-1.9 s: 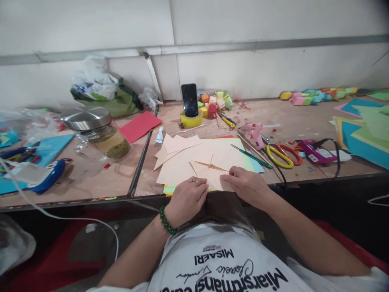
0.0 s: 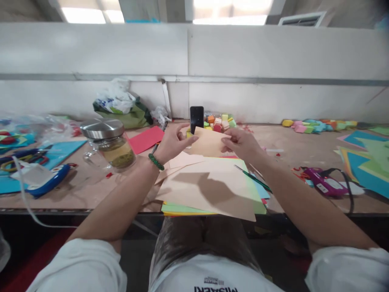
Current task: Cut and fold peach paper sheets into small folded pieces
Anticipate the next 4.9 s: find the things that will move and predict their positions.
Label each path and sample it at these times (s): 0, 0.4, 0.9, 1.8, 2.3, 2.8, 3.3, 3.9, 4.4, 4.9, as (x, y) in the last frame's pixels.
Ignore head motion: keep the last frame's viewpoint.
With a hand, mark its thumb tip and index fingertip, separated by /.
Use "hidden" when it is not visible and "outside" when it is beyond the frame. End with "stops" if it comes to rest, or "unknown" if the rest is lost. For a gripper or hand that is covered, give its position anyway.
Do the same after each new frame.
small folded peach paper: (209, 142) (199, 151) (200, 147) (202, 147) (199, 151) (198, 151) (201, 152) (203, 149) stops
left hand: (198, 137)/(192, 126) (197, 148)/(195, 154) (199, 154)/(199, 139) (202, 151)/(193, 133) (197, 149)/(194, 149) (194, 150)/(193, 148) (198, 143)/(202, 146) (201, 153)/(199, 152) stops
right hand: (221, 141)/(224, 143) (206, 147)/(209, 145) (208, 152)/(208, 149) (206, 150)/(208, 148) (203, 159)/(201, 149) (204, 160)/(201, 151) (205, 151)/(209, 154) (206, 151)/(206, 150) stops

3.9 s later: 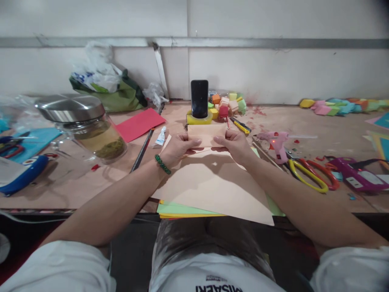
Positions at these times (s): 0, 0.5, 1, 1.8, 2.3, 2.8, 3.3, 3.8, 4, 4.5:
small folded peach paper: (207, 135) (207, 135) (208, 135) (207, 136) (209, 138) (206, 143) (205, 146) stops
left hand: (205, 140)/(202, 139) (203, 139)/(201, 139) (204, 141)/(202, 139) (203, 141)/(201, 141) (202, 144)/(201, 143) (191, 139)/(199, 145) (200, 143)/(201, 145) (199, 148)/(203, 136) stops
right hand: (211, 138)/(211, 136) (212, 139)/(212, 135) (212, 140)/(212, 133) (213, 139)/(212, 136) (215, 143)/(213, 136) (216, 150)/(214, 145) (217, 151)/(210, 148) (217, 151)/(209, 147) (214, 151)/(211, 147) (217, 152)/(213, 149)

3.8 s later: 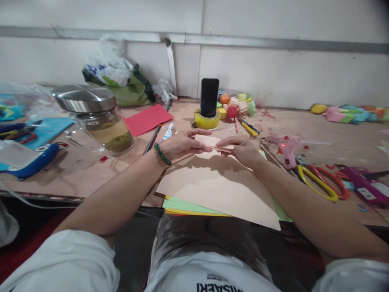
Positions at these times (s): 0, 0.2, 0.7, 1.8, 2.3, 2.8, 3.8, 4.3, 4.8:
small folded peach paper: (213, 144) (213, 144) (213, 145) (216, 151) (221, 145) stops
left hand: (207, 146)/(212, 135) (205, 148)/(211, 136) (206, 147)/(204, 139) (212, 154)/(220, 127) (221, 148)/(227, 147) (228, 147)/(226, 143) (214, 144)/(224, 143) (215, 145)/(225, 145) (218, 147)/(226, 147)
right hand: (225, 150)/(218, 146) (222, 151)/(219, 146) (225, 152)/(222, 149) (212, 163)/(216, 166) (218, 158)/(220, 160) (216, 152)/(216, 158) (228, 148)/(228, 139) (233, 143)/(228, 147) (228, 144)/(226, 144)

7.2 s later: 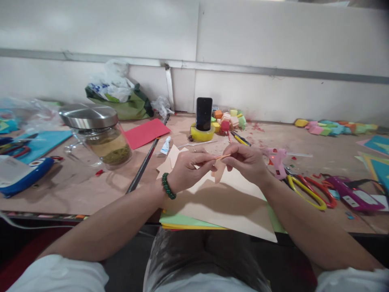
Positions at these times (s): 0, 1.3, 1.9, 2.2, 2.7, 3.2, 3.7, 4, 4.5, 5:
small folded peach paper: (219, 168) (219, 178) (222, 174) (222, 176) (221, 175) (222, 175) (223, 175) (224, 176) (224, 172) (217, 164)
left hand: (215, 161)/(221, 165) (224, 163)/(211, 177) (221, 165)/(211, 176) (218, 170)/(211, 178) (227, 174)/(212, 175) (223, 176)/(214, 180) (221, 172)/(213, 182) (220, 177)/(214, 185) (222, 173)/(213, 182) (215, 166)/(206, 175)
right hand: (222, 159)/(225, 161) (219, 155)/(223, 161) (224, 150)/(227, 157) (223, 152)/(226, 159) (226, 150)/(228, 157) (223, 151)/(226, 156) (225, 149)/(228, 155) (222, 151)/(224, 156) (223, 149)/(227, 154) (218, 161)/(222, 152)

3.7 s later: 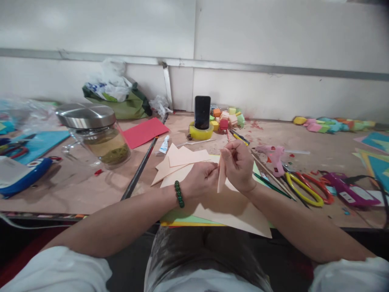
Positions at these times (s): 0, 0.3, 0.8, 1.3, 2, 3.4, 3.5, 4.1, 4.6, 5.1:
small folded peach paper: (221, 173) (222, 174) (222, 170) (215, 162) (216, 160) (211, 164) (211, 163) (213, 158) (211, 167) (210, 171)
left hand: (219, 170)/(211, 180) (218, 175)/(212, 183) (220, 171)/(211, 180) (213, 164)/(204, 173) (212, 160)/(214, 163) (196, 166)/(198, 169) (195, 165)/(201, 168) (213, 157)/(213, 157) (206, 165)/(199, 177) (204, 172)/(205, 178)
right hand: (222, 148)/(225, 153) (219, 149)/(222, 154) (221, 147)/(225, 152) (216, 159)/(220, 150) (216, 157)/(217, 163) (216, 161)/(218, 167) (217, 159)/(219, 165) (217, 155)/(220, 160) (212, 164)/(216, 169) (212, 168)/(213, 174)

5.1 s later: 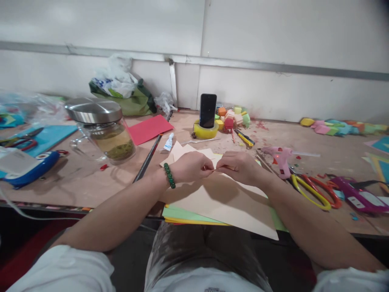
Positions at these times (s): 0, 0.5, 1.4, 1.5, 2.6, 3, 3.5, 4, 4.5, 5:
small folded peach paper: (215, 170) (215, 166) (216, 158) (216, 158) (220, 159) (215, 163) (216, 166) (219, 169) (222, 174) (217, 175)
left hand: (209, 171)/(209, 177) (211, 165)/(203, 170) (222, 153)/(217, 159) (222, 153)/(216, 160) (224, 152)/(216, 159) (218, 156)/(215, 159) (227, 165)/(226, 134) (232, 163)/(222, 171) (228, 155)/(211, 170) (224, 157)/(215, 167)
right hand: (217, 167)/(218, 172) (220, 162)/(221, 168) (219, 158)/(221, 163) (219, 158)/(221, 163) (223, 156)/(225, 162) (221, 163)/(220, 156) (220, 162)/(225, 167) (226, 155)/(230, 162) (224, 155)/(230, 162) (222, 153)/(225, 155)

